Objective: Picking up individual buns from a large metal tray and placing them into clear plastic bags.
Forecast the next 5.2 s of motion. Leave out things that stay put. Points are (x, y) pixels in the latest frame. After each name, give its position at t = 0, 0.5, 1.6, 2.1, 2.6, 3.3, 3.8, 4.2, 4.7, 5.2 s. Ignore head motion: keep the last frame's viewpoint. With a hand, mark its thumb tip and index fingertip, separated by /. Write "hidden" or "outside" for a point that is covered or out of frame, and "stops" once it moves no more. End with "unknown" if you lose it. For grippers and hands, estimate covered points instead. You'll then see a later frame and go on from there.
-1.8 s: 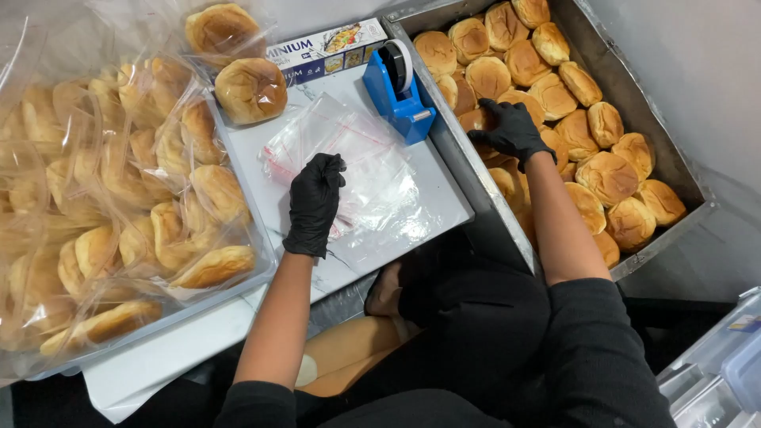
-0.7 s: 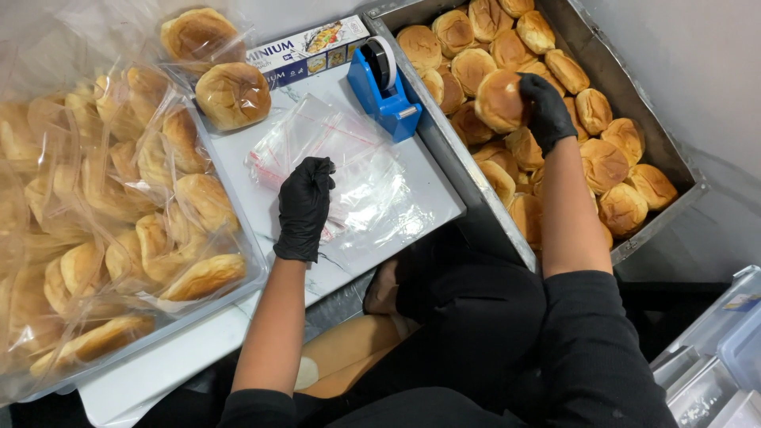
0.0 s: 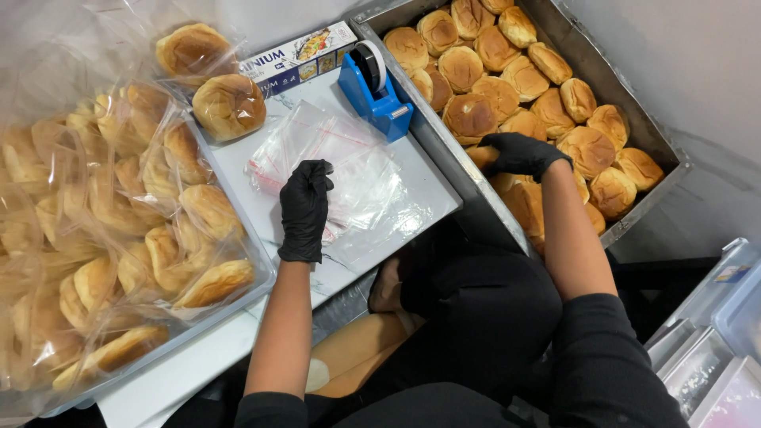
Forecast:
golden creased bun: (485, 156) (468, 87) (350, 131) (358, 132) (361, 137) (359, 157) (363, 167) (367, 190) (369, 129) (348, 136)
clear plastic zip bag: (371, 207) (375, 202) (376, 198) (375, 196) (376, 195) (373, 196) (374, 201) (367, 203) (365, 136) (350, 150)
left hand: (320, 169)/(329, 169) (324, 175)/(336, 168) (339, 173)/(346, 173) (334, 172)/(341, 171) (338, 172)/(345, 177) (323, 168)/(328, 171) (326, 168)/(327, 169) (327, 164)/(328, 173) (301, 148)/(270, 134) (323, 150)/(314, 129)
right hand: (479, 176)/(478, 150) (474, 81)/(471, 48) (360, 130)/(354, 94) (364, 133)/(366, 100) (365, 139)/(368, 99) (373, 191)/(349, 147) (359, 172)/(363, 160) (356, 185)/(358, 178) (375, 114)/(374, 104) (361, 120)/(356, 112)

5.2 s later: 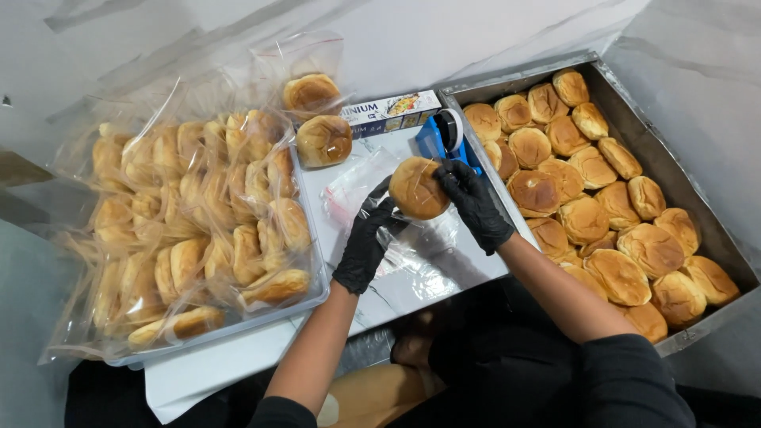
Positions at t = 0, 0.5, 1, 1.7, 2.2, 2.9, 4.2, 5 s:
golden creased bun: (419, 188) (411, 189) (408, 185) (397, 194) (396, 200) (390, 197) (412, 182) (410, 181)
clear plastic zip bag: (420, 200) (416, 198) (419, 180) (412, 185) (411, 191) (407, 193) (433, 173) (429, 172)
left hand: (397, 195)/(392, 176) (390, 189)/(385, 175) (402, 175)/(417, 177) (398, 204)/(386, 180) (388, 197)/(382, 187) (383, 194)/(380, 185) (374, 194)/(377, 178) (418, 217)/(401, 203)
right hand: (436, 176)/(433, 168) (423, 202)/(422, 175) (430, 191)/(441, 170) (427, 196)/(432, 178) (425, 207)/(428, 181) (429, 195)/(429, 183) (430, 210)/(432, 202) (423, 201)/(424, 177)

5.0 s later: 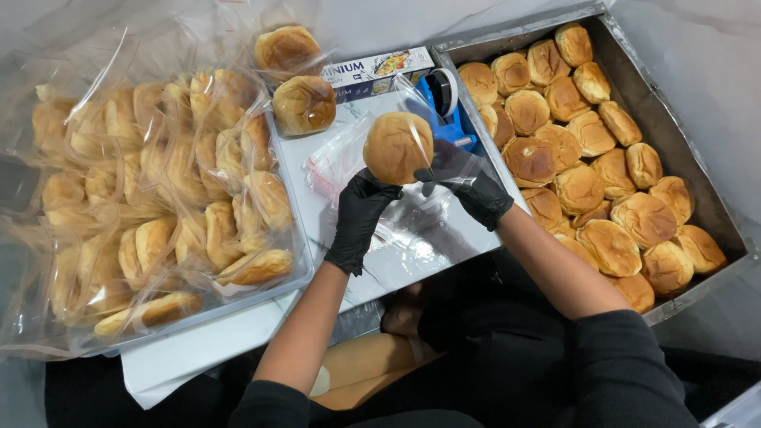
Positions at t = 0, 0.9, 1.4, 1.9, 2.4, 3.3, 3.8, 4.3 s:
golden creased bun: (398, 147) (400, 146) (398, 156) (389, 155) (381, 160) (373, 161) (417, 166) (426, 194)
clear plastic zip bag: (419, 138) (421, 139) (423, 153) (412, 151) (399, 148) (393, 143) (429, 144) (430, 174)
left hand: (407, 187)/(389, 172) (374, 178)/(383, 172) (378, 184)/(363, 151) (384, 165)/(368, 150) (370, 180)/(376, 160) (378, 174)/(367, 157) (404, 192)/(389, 158) (404, 182)/(394, 152)
right hand: (412, 170)/(413, 143) (421, 172)/(423, 135) (426, 176)/(423, 149) (427, 159)/(424, 143) (460, 120)/(428, 135) (471, 145)/(495, 108) (424, 170)/(430, 149) (430, 196)/(432, 175)

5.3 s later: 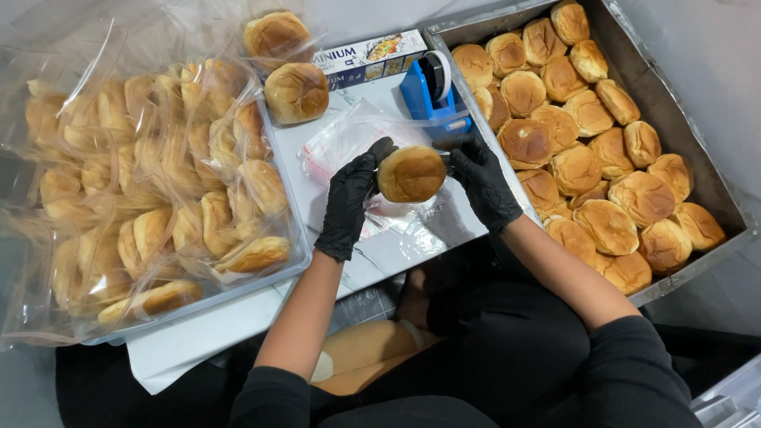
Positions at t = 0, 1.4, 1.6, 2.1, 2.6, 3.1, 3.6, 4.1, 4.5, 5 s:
golden creased bun: (411, 174) (393, 162) (390, 162) (390, 166) (392, 168) (396, 164) (404, 39) (377, 29) (370, 46) (313, 99)
clear plastic zip bag: (414, 155) (392, 146) (388, 144) (389, 149) (392, 150) (397, 143) (408, 14) (370, 13) (364, 30) (310, 81)
left hand: (396, 159)/(386, 142) (376, 152)/(369, 133) (374, 152)/(367, 132) (371, 152)/(365, 131) (366, 149)/(360, 127) (366, 155)/(362, 132) (388, 225)/(379, 185) (377, 157)/(338, 128) (376, 162)/(343, 135) (370, 174)/(338, 144)
right hand: (440, 146)/(444, 141) (423, 182)/(428, 166) (423, 180)/(428, 167) (422, 164)/(423, 143) (428, 153)/(431, 148) (419, 140)/(424, 136) (437, 0)/(438, 2) outside/(417, 1) (409, 13)/(407, 16) (343, 71)/(346, 73)

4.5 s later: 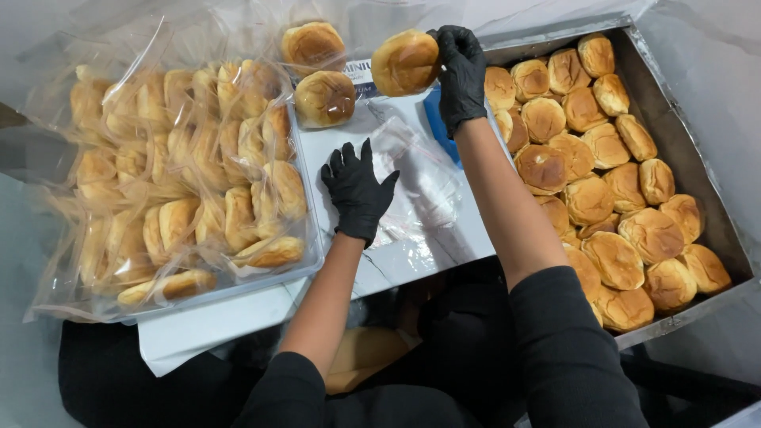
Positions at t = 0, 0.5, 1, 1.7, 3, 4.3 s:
golden creased bun: (405, 63) (343, 106) (338, 115) stops
clear plastic zip bag: (402, 48) (343, 89) (335, 98) (332, 103) stops
clear plastic zip bag: hidden hidden hidden hidden (429, 188) (423, 218)
left hand: (396, 172)/(366, 142) (390, 184)/(361, 152) (377, 191)/(355, 162) (378, 195)/(361, 166) (413, 176)/(409, 149) (404, 174)/(400, 167)
right hand: (445, 33)/(442, 36) (373, 81)/(376, 84) (362, 109)/(375, 96) (348, 136)/(362, 115) (452, 174)/(446, 173) (435, 181)/(438, 173)

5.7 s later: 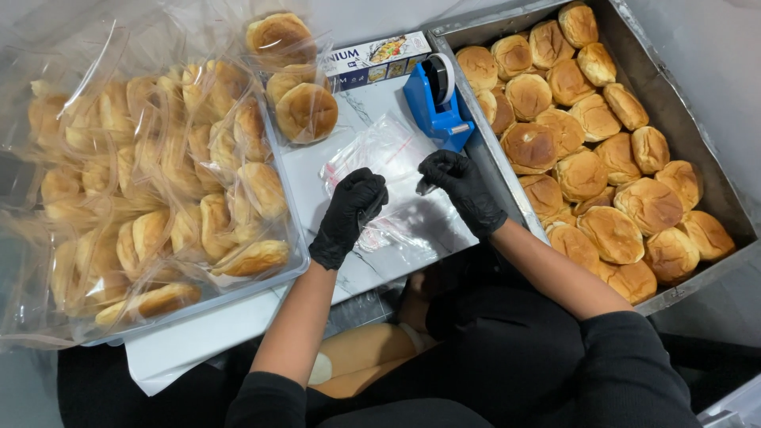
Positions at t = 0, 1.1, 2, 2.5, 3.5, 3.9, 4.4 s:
clear plastic zip bag: (410, 216) (411, 209) (412, 212) (419, 190) (436, 193) (424, 219) (434, 231)
left hand: (382, 182)/(376, 183) (391, 181)/(384, 172) (387, 183)/(384, 184) (393, 181)/(381, 155) (406, 201)/(412, 210) (358, 160)/(391, 159) (398, 187)/(402, 179)
right hand: (412, 168)/(415, 164) (435, 152)/(436, 153) (429, 161)/(432, 158) (448, 144)/(452, 136) (455, 141)/(461, 140) (434, 165)/(431, 163) (432, 166)/(428, 168)

